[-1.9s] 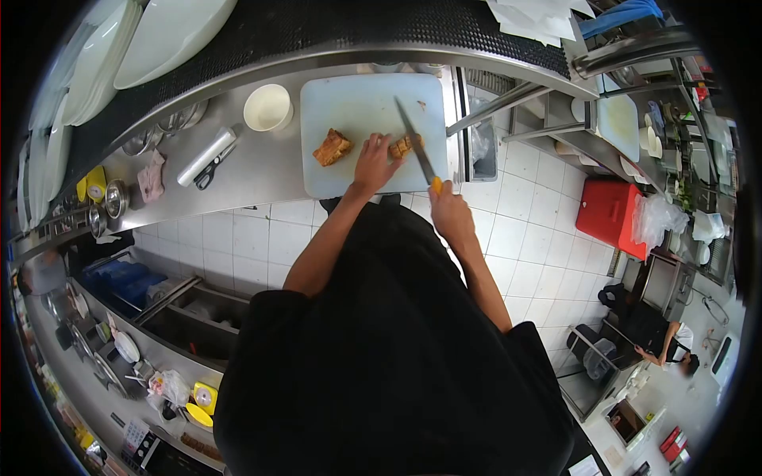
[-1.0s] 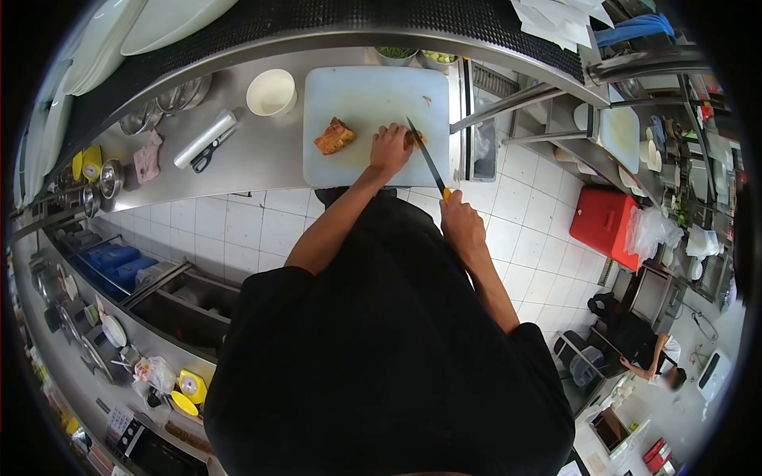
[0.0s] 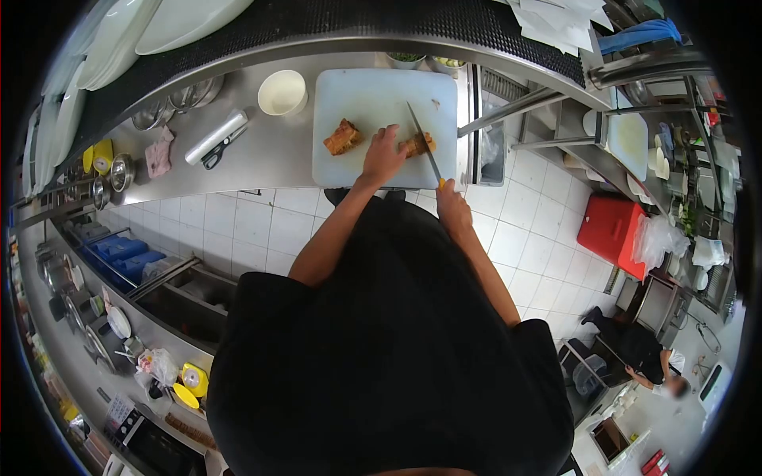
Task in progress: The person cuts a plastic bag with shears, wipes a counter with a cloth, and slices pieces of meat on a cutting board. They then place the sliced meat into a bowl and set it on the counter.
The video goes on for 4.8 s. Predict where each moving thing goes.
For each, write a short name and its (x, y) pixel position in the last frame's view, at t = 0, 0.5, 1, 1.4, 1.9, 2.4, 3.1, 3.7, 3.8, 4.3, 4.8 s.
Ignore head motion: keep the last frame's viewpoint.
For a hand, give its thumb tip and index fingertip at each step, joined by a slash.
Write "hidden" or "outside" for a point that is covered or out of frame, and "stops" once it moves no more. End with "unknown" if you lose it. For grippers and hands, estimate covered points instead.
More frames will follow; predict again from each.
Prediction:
yellow-handled knife: (429, 152) (452, 162) (438, 159) (395, 141) (379, 148) (472, 201) (481, 170) (476, 171) stops
narrow strip of roasted meat: (417, 145) (417, 145) (411, 140) (359, 124) (341, 133) stops
left hand: (406, 148)/(397, 126) (407, 164)/(401, 132) (402, 154)/(396, 128) (352, 144)/(334, 120) (334, 152)/(317, 130) (305, 152)/(297, 142) (308, 156)/(304, 144) (307, 161)/(304, 150) (313, 154)/(310, 143) (319, 150)/(318, 138) (312, 139)/(308, 128)
right hand: (437, 189)/(449, 190) (458, 196)/(470, 199) (448, 199)/(459, 198) (421, 180)/(432, 174) (408, 174)/(421, 166) (489, 227)/(504, 233) (481, 179)/(489, 188) (446, 142)/(452, 139) (408, 133)/(409, 124) (376, 134)/(378, 121) (382, 136)/(382, 124)

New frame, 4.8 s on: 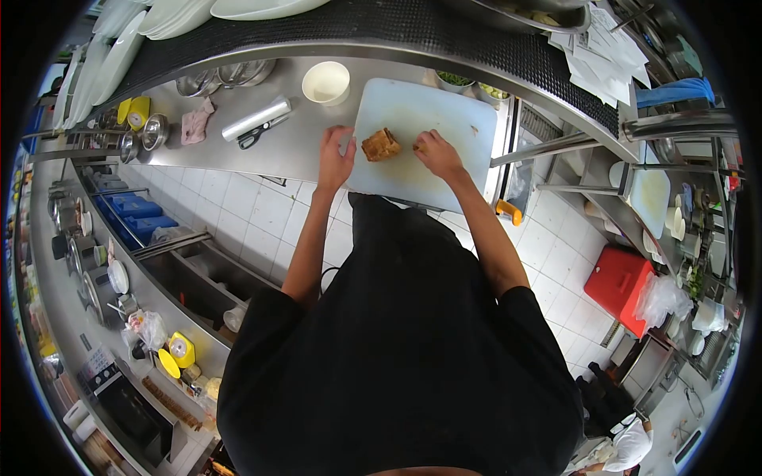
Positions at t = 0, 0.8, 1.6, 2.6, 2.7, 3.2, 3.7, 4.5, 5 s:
white paper bowl: (326, 83) (328, 116) (333, 94) (306, 145) (301, 137) (301, 137) (301, 137) (310, 137) (313, 131)
left hand: (353, 141)/(352, 129) (327, 143)/(328, 137) (328, 100)/(311, 86) (310, 147)/(297, 152) (306, 142)/(289, 145) (367, 149)/(354, 128) (365, 148)/(342, 126) (339, 159)/(338, 151) (335, 152)/(338, 145)
right hand: (419, 152)/(421, 140) (426, 161)/(429, 141) (425, 152)/(427, 141) (423, 162)/(422, 134) (424, 162)/(422, 133) (424, 159)/(427, 135) (415, 150)/(414, 135) (393, 148)/(390, 130) (392, 147)/(390, 130)

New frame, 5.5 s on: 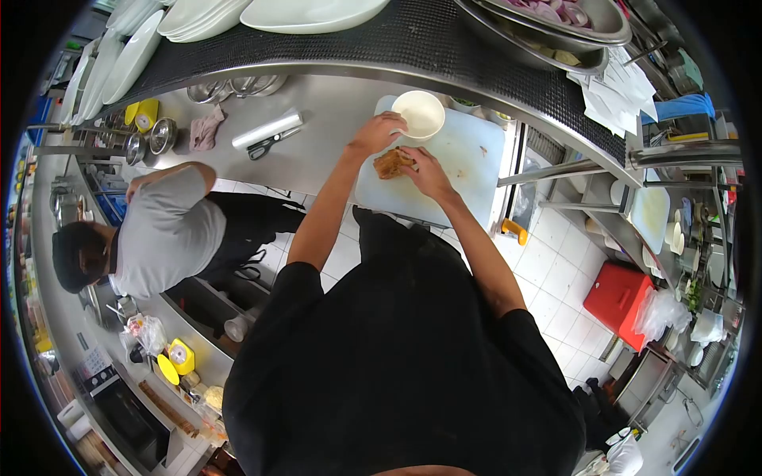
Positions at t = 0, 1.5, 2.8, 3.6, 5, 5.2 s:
narrow strip of roasted meat: (391, 161) (417, 113) hidden (428, 125) (409, 142) (378, 153)
wide chunk of roasted meat: (389, 168) (417, 118) hidden (428, 130) (410, 145) (380, 156)
white paper bowl: (418, 114) hidden (428, 129) (428, 129) (410, 139) (378, 149)
left hand: (399, 134)/(405, 128) (409, 128)/(406, 101) unknown
right hand: (404, 167)/(403, 148) (417, 132)/(427, 102) (440, 117)/(440, 104) (438, 114)/(437, 108) (423, 123)/(428, 112) (416, 176)/(410, 164)

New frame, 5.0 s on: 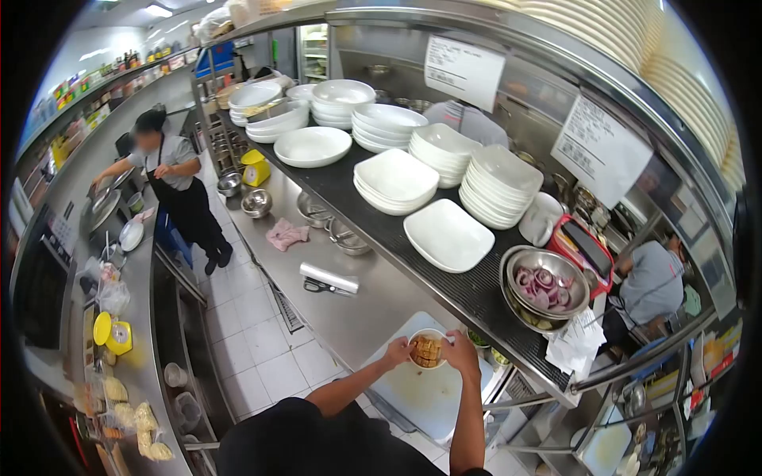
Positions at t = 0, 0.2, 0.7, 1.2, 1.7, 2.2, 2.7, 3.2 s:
narrow strip of roasted meat: (426, 350) (399, 347) (235, 375) (145, 395) (132, 377) stops
wide chunk of roasted meat: (426, 352) (400, 350) (236, 376) (146, 396) (131, 377) stops
white paper bowl: (427, 349) (401, 345) (236, 372) (145, 394) (133, 376) stops
paper order ticket: (600, 150) (600, 150) (600, 150) (600, 150) (600, 150) (641, 288) (572, 342) (568, 340)
left hand: (413, 344)/(407, 349) (385, 343)/(384, 348) (231, 383)/(231, 389) (157, 410)/(155, 409) (186, 385)/(181, 382) (209, 407)/(204, 399) (220, 425)/(217, 417) (216, 399)/(215, 393)
right hand: (443, 342)/(449, 336) (426, 370)/(424, 362) (327, 387)/(322, 381) (317, 330)/(317, 326) (642, 225)/(642, 245) (641, 311)/(650, 291) (593, 337)/(616, 342) (290, 376)/(306, 376)

